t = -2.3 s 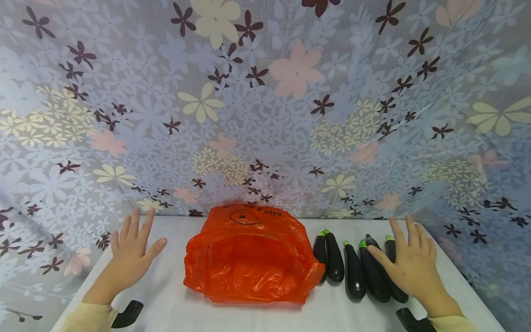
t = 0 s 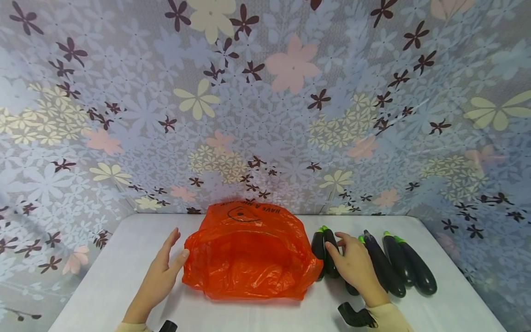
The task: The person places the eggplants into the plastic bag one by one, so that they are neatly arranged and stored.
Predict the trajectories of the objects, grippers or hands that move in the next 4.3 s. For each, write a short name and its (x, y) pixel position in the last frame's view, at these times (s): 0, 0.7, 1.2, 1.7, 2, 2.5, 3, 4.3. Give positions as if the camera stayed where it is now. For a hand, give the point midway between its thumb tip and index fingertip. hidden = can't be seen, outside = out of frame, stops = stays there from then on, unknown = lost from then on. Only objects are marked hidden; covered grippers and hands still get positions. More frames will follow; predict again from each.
dark purple eggplant with green stem: (318, 252) (318, 252) (318, 252) (315, 249) (316, 248) (317, 243) (320, 236) (328, 234)
right hand: (337, 237) (332, 241) (326, 244) (323, 243) (324, 243) (326, 242) (330, 234) (337, 227)

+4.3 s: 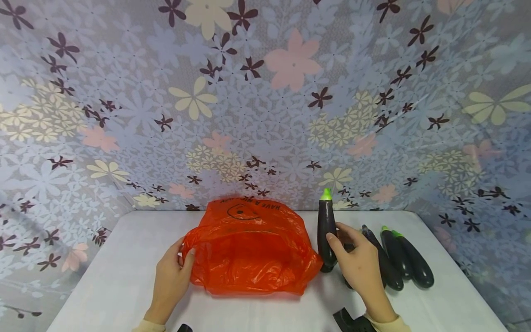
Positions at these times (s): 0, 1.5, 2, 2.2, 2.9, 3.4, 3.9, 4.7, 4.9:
dark purple eggplant with green stem: (327, 232) (265, 261) (250, 277) (248, 282) (238, 281) (235, 272) (234, 261) (230, 256) (228, 256)
right hand: (337, 225) (275, 259) (259, 274) (256, 279) (245, 274) (242, 264) (242, 256) (237, 251) (236, 250)

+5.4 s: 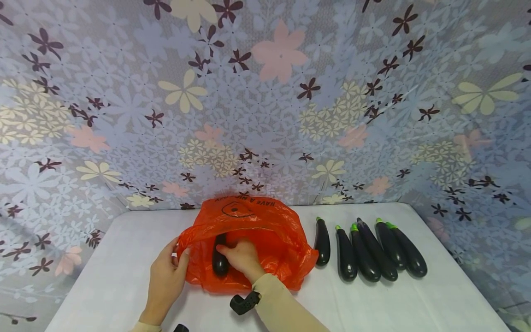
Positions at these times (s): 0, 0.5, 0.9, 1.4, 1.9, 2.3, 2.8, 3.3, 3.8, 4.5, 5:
right hand: (230, 248) (230, 247) (234, 243) (233, 249) (234, 262) (246, 262) (270, 253) (293, 239) (311, 230) (329, 219) (332, 223)

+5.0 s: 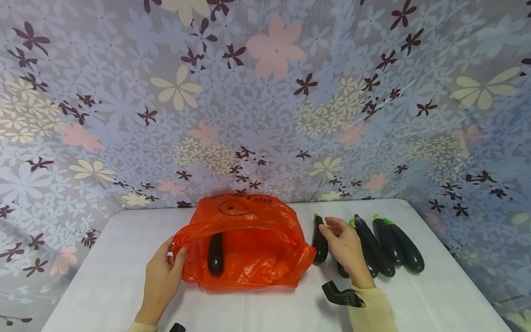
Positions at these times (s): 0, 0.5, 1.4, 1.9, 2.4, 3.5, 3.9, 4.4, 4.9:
dark purple eggplant with green stem: (319, 240) (319, 240) (317, 235) (314, 236) (312, 234) (317, 234) (315, 231) (309, 227) (288, 228)
right hand: (330, 221) (325, 226) (327, 233) (325, 231) (324, 229) (333, 223) (332, 220) (331, 216) (320, 217)

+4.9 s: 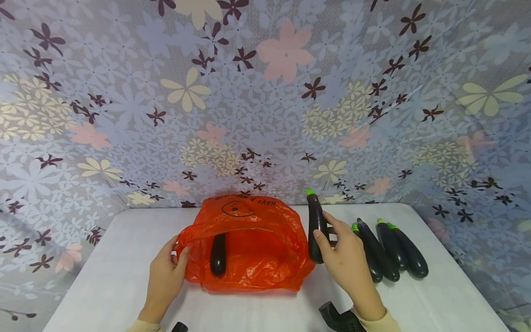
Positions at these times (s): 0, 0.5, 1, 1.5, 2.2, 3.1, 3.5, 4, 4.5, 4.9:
dark purple eggplant with green stem: (317, 228) (300, 234) (282, 245) (265, 260) (252, 269) (248, 259) (246, 253) (243, 250) (240, 249) (238, 250)
right hand: (324, 219) (306, 227) (288, 239) (269, 252) (257, 259) (253, 246) (251, 241) (250, 238) (246, 238) (244, 240)

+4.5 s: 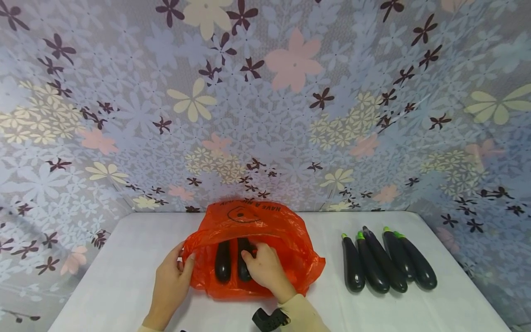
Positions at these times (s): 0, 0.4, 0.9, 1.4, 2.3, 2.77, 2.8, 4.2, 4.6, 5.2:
right hand: (250, 245) (248, 247) (249, 247) (250, 250) (251, 246) (254, 247) (254, 247) (273, 269) (294, 271) (322, 259)

